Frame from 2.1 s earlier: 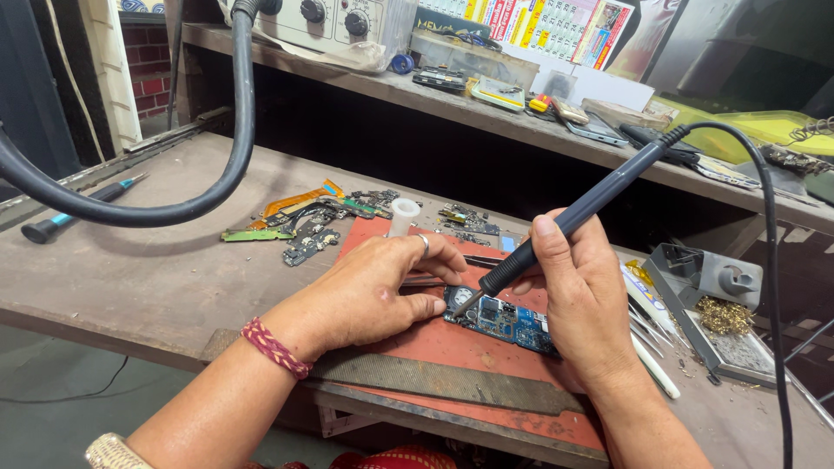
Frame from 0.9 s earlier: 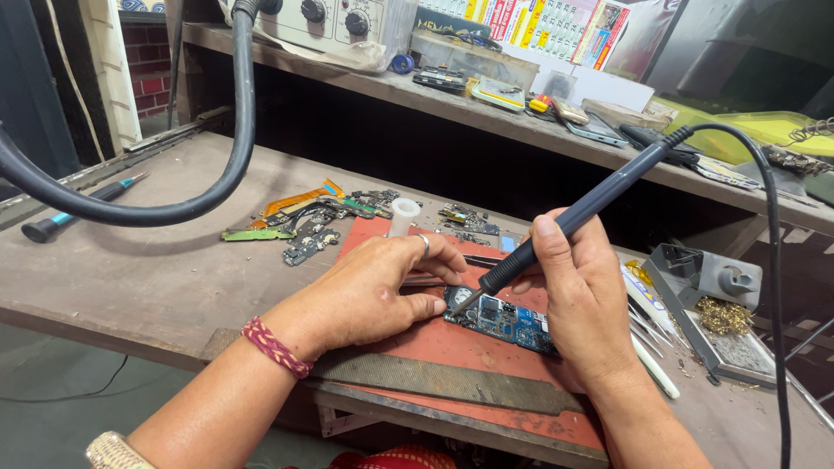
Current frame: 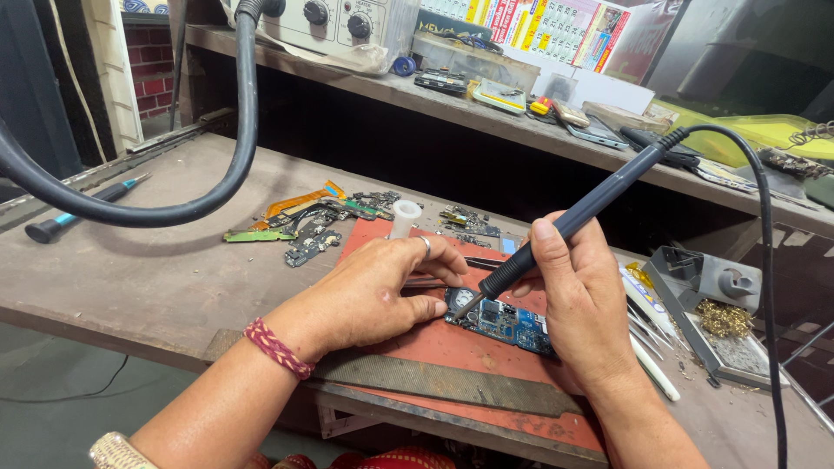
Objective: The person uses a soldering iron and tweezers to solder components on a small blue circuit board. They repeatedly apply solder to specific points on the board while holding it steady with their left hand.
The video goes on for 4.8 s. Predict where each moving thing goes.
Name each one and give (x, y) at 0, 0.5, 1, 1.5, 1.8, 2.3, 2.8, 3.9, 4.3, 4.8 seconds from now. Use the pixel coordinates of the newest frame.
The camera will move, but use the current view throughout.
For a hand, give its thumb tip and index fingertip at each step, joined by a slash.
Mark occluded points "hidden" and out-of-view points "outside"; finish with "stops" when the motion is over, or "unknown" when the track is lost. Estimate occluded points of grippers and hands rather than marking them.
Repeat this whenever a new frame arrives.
blue-grey soldering iron: (568, 223) (576, 223) (576, 220) (573, 221) (575, 219) (591, 222) (592, 227) (596, 256) (594, 252) (595, 249)
right hand: (546, 224)/(533, 236) (550, 223)/(538, 233) (543, 227)/(535, 240) (537, 228)/(533, 241) (538, 225)/(533, 239) (577, 214)/(555, 228) (550, 227)/(567, 213) (540, 263)/(565, 244) (527, 264)/(562, 244) (521, 262)/(559, 243)

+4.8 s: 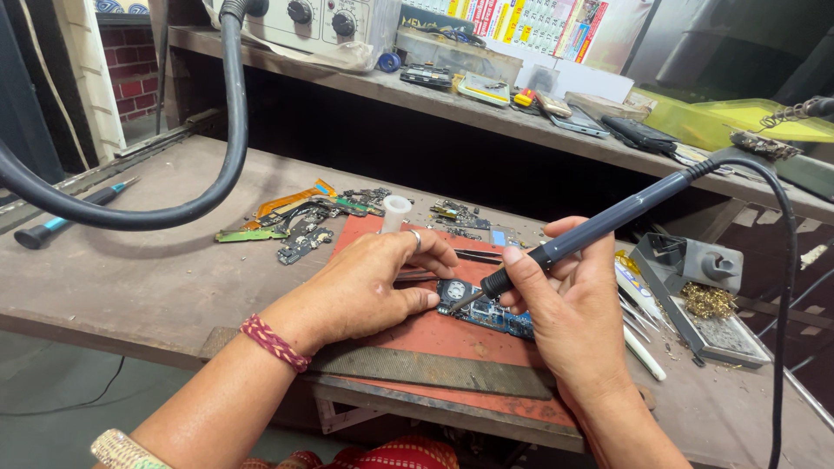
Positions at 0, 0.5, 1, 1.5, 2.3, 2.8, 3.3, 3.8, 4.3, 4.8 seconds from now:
blue-grey soldering iron: (581, 236) (582, 235) (581, 235) (583, 236) (582, 235) (583, 236) (609, 241) (617, 240) stops
right hand: (511, 252)/(547, 231) (512, 251)/(548, 231) (512, 253)/(548, 231) (511, 254)/(548, 229) (509, 254)/(545, 229) (510, 257)/(547, 230) (538, 248)/(575, 229) (542, 248)/(581, 230) (538, 250)/(575, 231) (536, 249)/(575, 228)

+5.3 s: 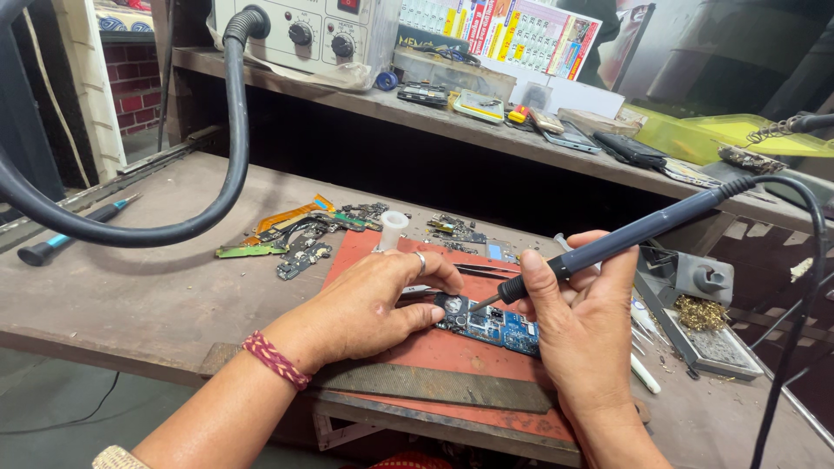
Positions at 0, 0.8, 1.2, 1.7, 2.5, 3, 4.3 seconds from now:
left hand: (442, 316)/(455, 287) (442, 317)/(454, 289) (440, 321)/(454, 290) (442, 323)/(456, 289) (455, 306)/(473, 284) stops

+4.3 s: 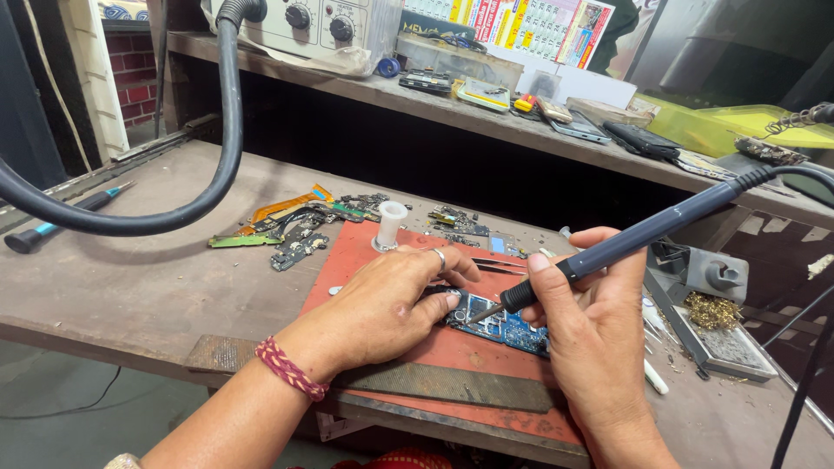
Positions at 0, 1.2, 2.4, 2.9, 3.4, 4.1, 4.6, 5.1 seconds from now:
blue-grey soldering iron: (615, 248) (612, 248) (735, 259) (770, 269) (785, 277) (789, 263) (785, 250) (705, 230)
black straight tweezers: hidden hidden hidden hidden hidden hidden (590, 261) (489, 230)
left hand: (454, 302)/(469, 279) (455, 300)/(470, 269) (529, 263)/(569, 238) (588, 281)/(621, 275) (571, 284)/(604, 288) (579, 288)/(588, 281) (557, 256)/(583, 248) (466, 222)/(486, 219)
right hand: (536, 258)/(576, 238) (537, 261)/(574, 240) (677, 241)/(706, 240) (710, 249)/(736, 250) (725, 251)/(750, 254) (725, 241)/(748, 240) (730, 225)/(752, 224) (656, 216)/(675, 213)

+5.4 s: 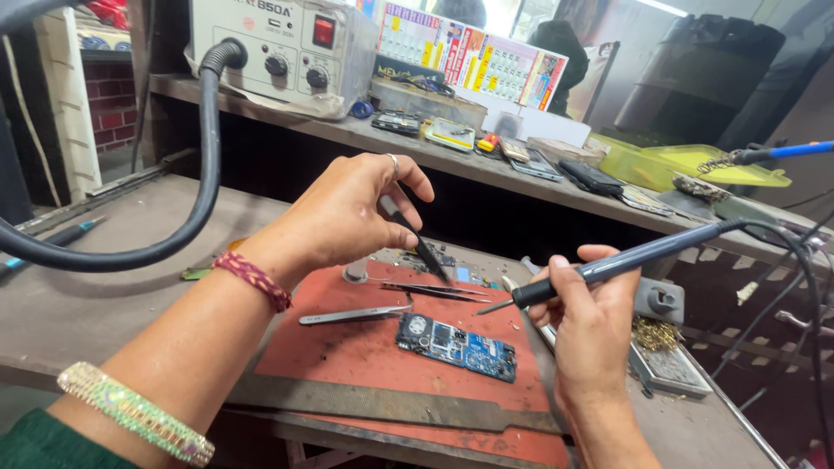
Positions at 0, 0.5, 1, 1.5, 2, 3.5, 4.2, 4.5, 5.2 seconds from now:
blue-grey soldering iron: (610, 266) (587, 270) (582, 272) (584, 275) (576, 274) (568, 271) stops
black straight tweezers: (420, 245) (425, 256) (432, 255) (424, 247) (422, 254) (427, 270) (431, 274) (431, 276) (435, 283)
left hand: (406, 242)/(422, 204) (429, 234)/(441, 211) (435, 285)/(440, 254) (435, 281)/(439, 257) (433, 293)/(438, 266) (436, 317)/(443, 289) (436, 321)/(444, 294) (436, 322)/(446, 295) (439, 331)/(450, 307)
right hand: (562, 261)/(584, 251) (536, 273)/(560, 258) (525, 277)/(551, 259) (531, 281)/(554, 263) (518, 284)/(542, 264) (515, 279)/(535, 264) stops

